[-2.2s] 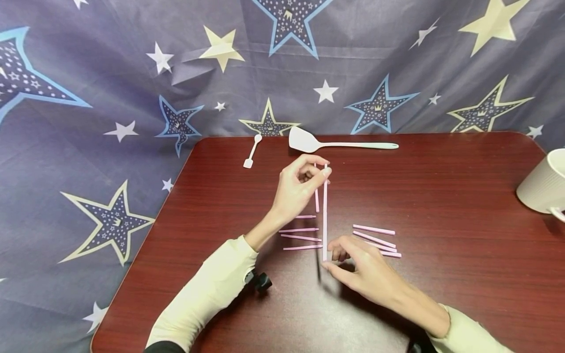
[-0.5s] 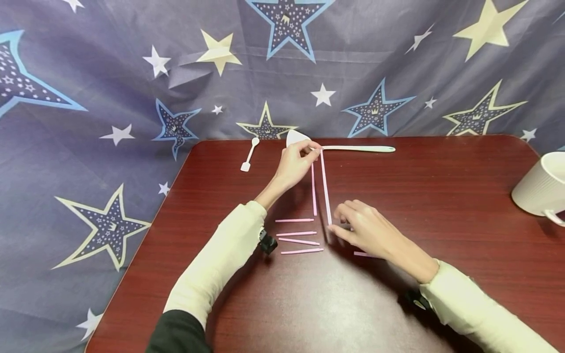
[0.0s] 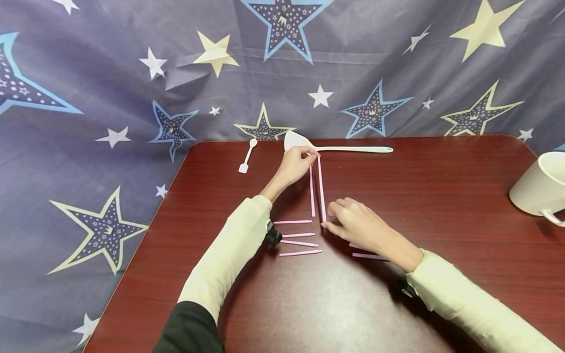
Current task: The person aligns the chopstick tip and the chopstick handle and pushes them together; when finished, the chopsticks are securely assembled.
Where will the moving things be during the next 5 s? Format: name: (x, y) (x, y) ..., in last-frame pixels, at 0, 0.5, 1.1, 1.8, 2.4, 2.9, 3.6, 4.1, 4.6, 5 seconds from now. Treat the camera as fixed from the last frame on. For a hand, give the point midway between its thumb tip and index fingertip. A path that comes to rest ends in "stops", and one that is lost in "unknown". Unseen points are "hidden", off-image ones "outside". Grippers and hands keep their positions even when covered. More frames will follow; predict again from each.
left hand: (311, 155) (309, 158) (307, 162) (306, 165) (306, 165) (307, 162) (295, 194) (288, 231) (283, 248) (284, 255)
right hand: (323, 221) (321, 217) (319, 215) (316, 214) (317, 213) (320, 215) (351, 223) (366, 238) (373, 254) (378, 260)

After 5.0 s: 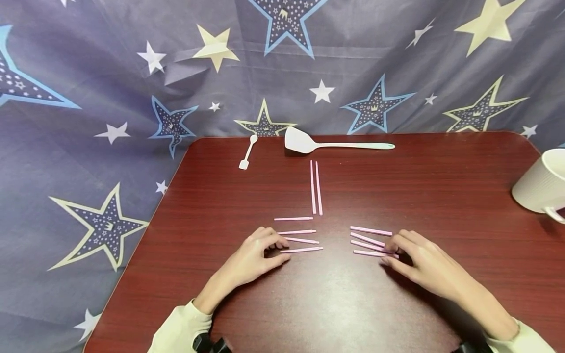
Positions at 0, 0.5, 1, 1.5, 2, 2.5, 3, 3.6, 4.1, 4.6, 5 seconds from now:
pink chopstick tip: (302, 250) (302, 250) (303, 250) (303, 251) (304, 252) (304, 246) (308, 245) (310, 246) (309, 246) (307, 243) (308, 230)
pink chopstick handle: (375, 254) (375, 254) (375, 254) (372, 255) (370, 256) (368, 250) (360, 249) (354, 250) (352, 250) (350, 250) (345, 249)
left hand: (284, 252) (282, 253) (281, 253) (279, 253) (280, 252) (279, 246) (280, 244) (281, 244) (280, 244) (278, 239) (282, 217)
right hand: (379, 257) (379, 257) (379, 259) (375, 259) (377, 258) (376, 255) (369, 252) (365, 253) (365, 252) (363, 253) (349, 257)

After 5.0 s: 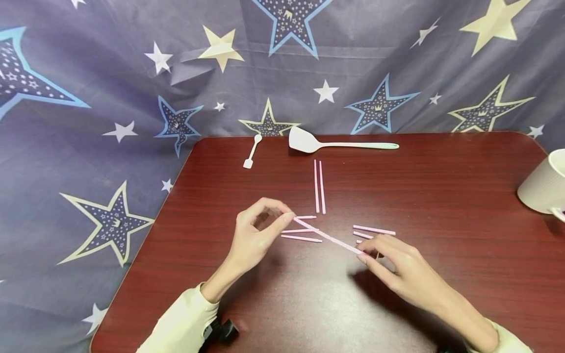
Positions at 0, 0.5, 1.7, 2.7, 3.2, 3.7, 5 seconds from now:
pink chopstick tip: (311, 227) (325, 215) (333, 203) (333, 203) (331, 192) (329, 190) (329, 178)
pink chopstick handle: (347, 247) (336, 255) (335, 247) (335, 248) (331, 239) (329, 238) (330, 218)
left hand: (285, 215) (315, 189) (328, 189) (329, 191) (327, 182) (326, 169) (324, 157)
right hand: (351, 255) (331, 267) (327, 259) (327, 260) (323, 258) (324, 257) (327, 231)

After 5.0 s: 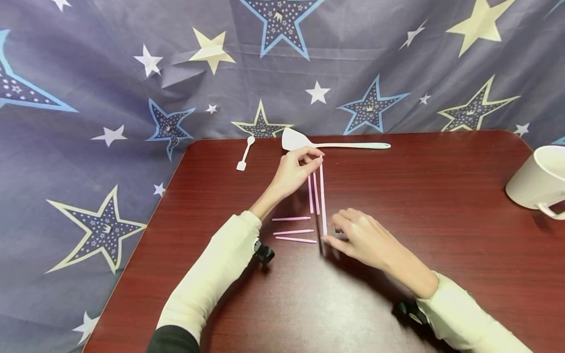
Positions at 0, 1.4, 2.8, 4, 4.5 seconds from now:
pink chopstick handle: (324, 219) (324, 202) stops
left hand: (317, 158) (309, 158) (309, 160) (309, 158) (295, 179)
right hand: (322, 232) (324, 214) (321, 211) (331, 209) (355, 215)

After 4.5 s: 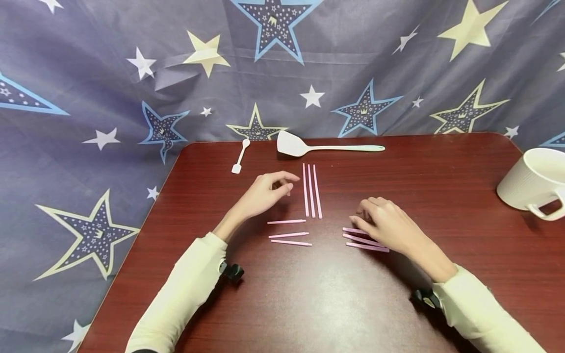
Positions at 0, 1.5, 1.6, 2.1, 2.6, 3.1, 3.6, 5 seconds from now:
pink chopstick handle: (368, 247) (368, 247) (368, 247) (364, 247) (364, 248) (365, 250) (362, 250) (346, 240)
left hand: (290, 182) (278, 246) (278, 246) (275, 246) (275, 248) (273, 250) (273, 244) (273, 233)
right hand: (350, 218) (373, 250) (373, 250) (372, 252) (371, 253) (371, 253) (368, 250) (359, 242)

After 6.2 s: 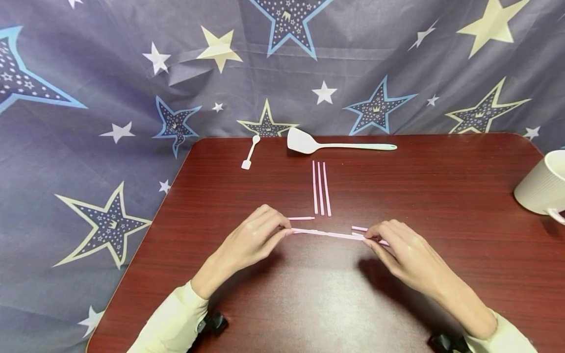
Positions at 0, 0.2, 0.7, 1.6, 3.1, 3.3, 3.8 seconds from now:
pink chopstick tip: (311, 232) (311, 231) (308, 215) (329, 204) (331, 202) stops
pink chopstick handle: (348, 236) (348, 237) (339, 246) (330, 248) stops
left hand: (286, 230) (286, 227) (295, 201) (326, 188) stops
right hand: (359, 241) (358, 243) (342, 257) (324, 262) (322, 259) stops

